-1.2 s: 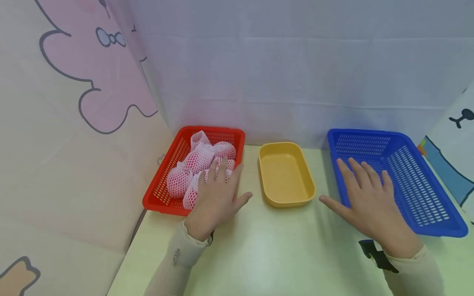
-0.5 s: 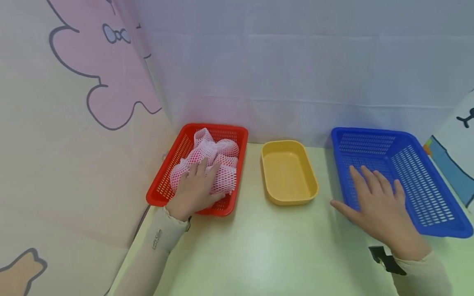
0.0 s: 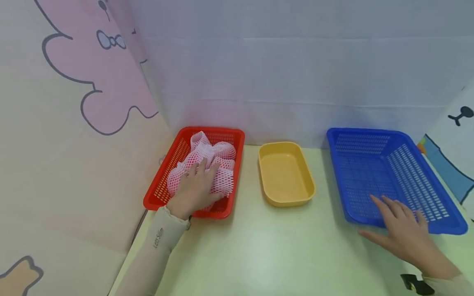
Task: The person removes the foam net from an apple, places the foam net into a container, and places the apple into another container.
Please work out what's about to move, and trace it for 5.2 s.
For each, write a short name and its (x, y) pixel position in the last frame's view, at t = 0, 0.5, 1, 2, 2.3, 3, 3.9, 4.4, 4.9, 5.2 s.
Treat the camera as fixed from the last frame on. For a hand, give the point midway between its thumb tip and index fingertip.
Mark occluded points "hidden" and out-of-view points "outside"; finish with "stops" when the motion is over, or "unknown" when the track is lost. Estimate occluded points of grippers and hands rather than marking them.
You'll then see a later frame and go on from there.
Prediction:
red apple: (223, 181) (223, 181) (223, 182) (272, 216) (280, 235) (279, 242) (278, 243) (275, 248) (271, 252) (282, 235)
white foam net: (224, 181) (224, 181) (225, 181) (270, 218) (279, 236) (282, 242) (281, 242) (279, 244) (277, 244) (281, 232)
left hand: (220, 181) (223, 181) (226, 185) (275, 217) (284, 236) (288, 246) (287, 232) (289, 228) (288, 228) (287, 224)

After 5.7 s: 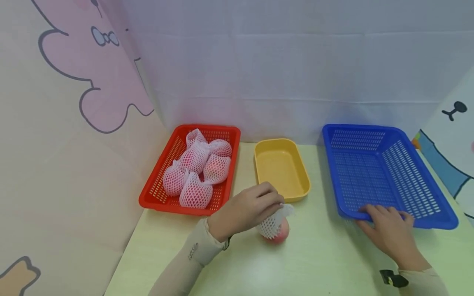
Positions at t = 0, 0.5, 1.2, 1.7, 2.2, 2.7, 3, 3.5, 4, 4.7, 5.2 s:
red apple: (276, 231) (273, 232) (273, 232) (273, 232) (273, 232) (273, 232) (273, 232) (275, 234) (279, 231) (364, 181) (357, 192)
white foam net: (274, 221) (278, 215) (282, 199) (278, 165) (272, 163) stops
left hand: (283, 209) (285, 204) (287, 187) (290, 146) (278, 143) (288, 151) (294, 197) (281, 237) (284, 234) (369, 187) (364, 193)

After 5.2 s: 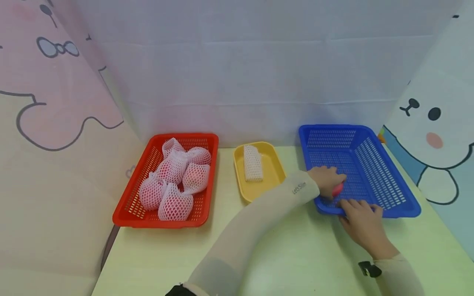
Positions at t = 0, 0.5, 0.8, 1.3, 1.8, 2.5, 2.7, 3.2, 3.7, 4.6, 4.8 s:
dark red apple: (152, 194) (152, 194) (152, 194) (152, 194) (152, 194) (153, 195) (152, 195) (154, 194) (137, 196) (240, 212) (257, 224)
white foam net: (152, 192) (152, 192) (152, 192) (152, 192) (152, 192) (153, 194) (151, 195) (154, 193) (135, 198) (238, 213) (255, 226)
left hand: (341, 189) (342, 190) (334, 191) (255, 201) (176, 189) (160, 182) (159, 183) (158, 186) (150, 182) (241, 213) (259, 225)

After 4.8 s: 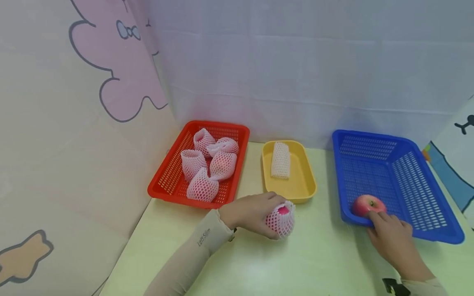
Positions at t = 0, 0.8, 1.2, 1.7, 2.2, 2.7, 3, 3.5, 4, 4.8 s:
dark red apple: (280, 220) (284, 232) (281, 230) (276, 226) (276, 226) (276, 226) (276, 226) (276, 226) (278, 229) (311, 199)
white foam net: (281, 220) (287, 232) (286, 228) (293, 205) (300, 174) stops
left hand: (283, 221) (288, 226) (290, 222) (294, 198) (305, 162) (298, 162) (299, 164) (294, 209) (282, 234) (317, 204)

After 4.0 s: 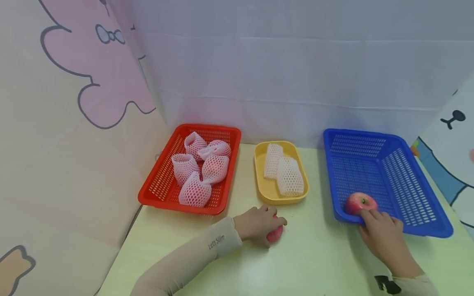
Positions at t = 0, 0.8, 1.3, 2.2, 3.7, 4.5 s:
dark red apple: (273, 231) (304, 198) (361, 175) (353, 186) (346, 183) (346, 183)
left hand: (277, 236) (310, 204) (368, 181) (359, 187) (241, 195) (203, 189)

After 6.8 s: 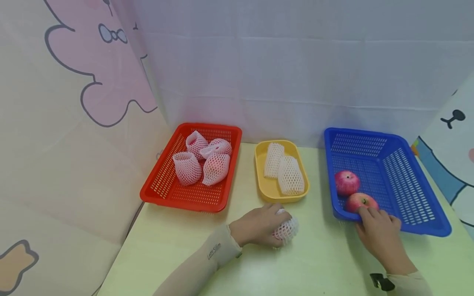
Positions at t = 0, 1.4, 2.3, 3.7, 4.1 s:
white foam net: (285, 229) (286, 168) (274, 175) (274, 171) (274, 171)
left hand: (287, 232) (290, 165) (279, 171) (283, 237) (292, 234)

